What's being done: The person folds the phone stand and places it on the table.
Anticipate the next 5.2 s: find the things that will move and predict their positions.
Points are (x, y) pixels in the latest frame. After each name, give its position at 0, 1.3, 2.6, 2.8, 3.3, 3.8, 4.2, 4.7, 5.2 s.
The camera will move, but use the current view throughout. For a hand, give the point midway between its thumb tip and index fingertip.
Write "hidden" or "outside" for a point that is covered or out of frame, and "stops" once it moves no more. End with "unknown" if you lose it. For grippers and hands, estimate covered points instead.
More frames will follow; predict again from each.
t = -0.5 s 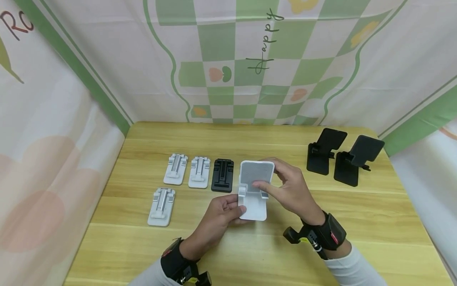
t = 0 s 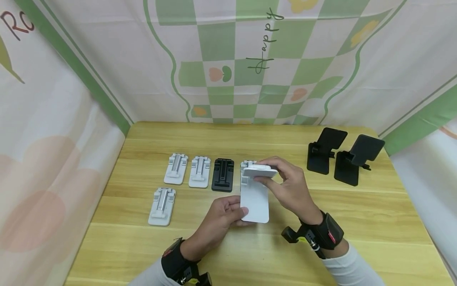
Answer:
white folding phone stand: (256, 193) (243, 186) (237, 177) (240, 179) (243, 182) (244, 183) (244, 184) (235, 187) (199, 202)
left hand: (257, 205) (248, 194) (238, 184) (241, 186) (239, 185) (243, 187) (243, 190) (234, 193) (200, 208)
right hand: (264, 175) (252, 182) (265, 173) (262, 178) (260, 183) (261, 184) (261, 187) (260, 191) (269, 188)

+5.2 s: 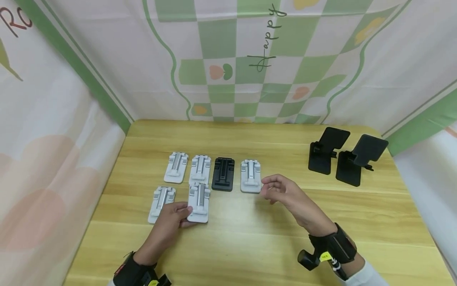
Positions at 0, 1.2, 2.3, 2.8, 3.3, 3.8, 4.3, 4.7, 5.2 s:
white folding phone stand: (199, 202) (192, 205) (188, 207) stops
black folding phone stand: (326, 150) (326, 150) (325, 151) (313, 142) (257, 188) (259, 194) stops
left hand: (200, 208) (192, 208) (234, 200) (238, 193) (252, 193) (256, 202) stops
right hand: (270, 188) (276, 191) (346, 129) (336, 122) (277, 162) (269, 171) (266, 177) (267, 180) (268, 173)

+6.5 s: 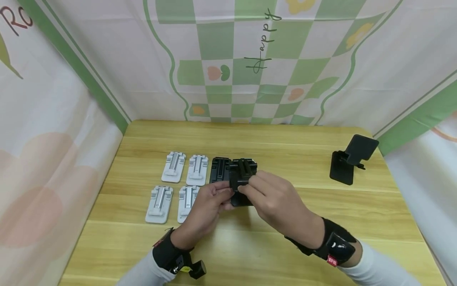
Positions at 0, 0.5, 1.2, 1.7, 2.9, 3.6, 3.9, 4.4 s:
black folding phone stand: (242, 180) (244, 177) (242, 177) (248, 178) (238, 189) (226, 203) stops
left hand: (243, 188) (240, 185) (238, 184) (237, 180) (233, 191) (223, 208) (222, 212) (218, 206)
right hand: (251, 189) (249, 192) (262, 173) (263, 177) (270, 177) stops

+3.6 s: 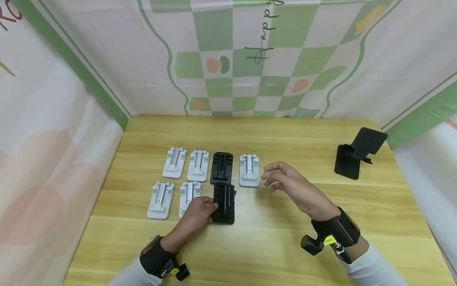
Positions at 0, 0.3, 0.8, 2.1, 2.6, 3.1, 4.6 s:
black folding phone stand: (224, 203) (222, 205) (219, 204) (207, 201) stops
black folding phone stand: (358, 153) (358, 153) (358, 153) (356, 153) (356, 153) (335, 149) (258, 181)
left hand: (225, 205) (223, 209) (219, 202) (228, 193) (228, 193) (233, 191) (253, 196)
right hand: (274, 173) (274, 173) (274, 174) (382, 133) (377, 132) (363, 129) (270, 168)

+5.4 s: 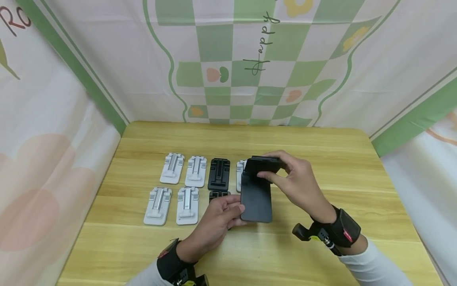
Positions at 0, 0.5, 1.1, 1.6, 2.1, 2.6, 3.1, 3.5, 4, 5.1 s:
black folding phone stand: (257, 189) (251, 187) (241, 180) (239, 179) (244, 182) (243, 183) (246, 186) (247, 194) (250, 206) (248, 214)
left hand: (253, 203) (249, 199) (241, 190) (237, 186) (240, 189) (241, 187) (243, 190) (244, 200) (251, 212) (255, 224)
right hand: (267, 167) (267, 165) (252, 191) (258, 178) (260, 181) (260, 181) (262, 187) (264, 195) (267, 208) (267, 216)

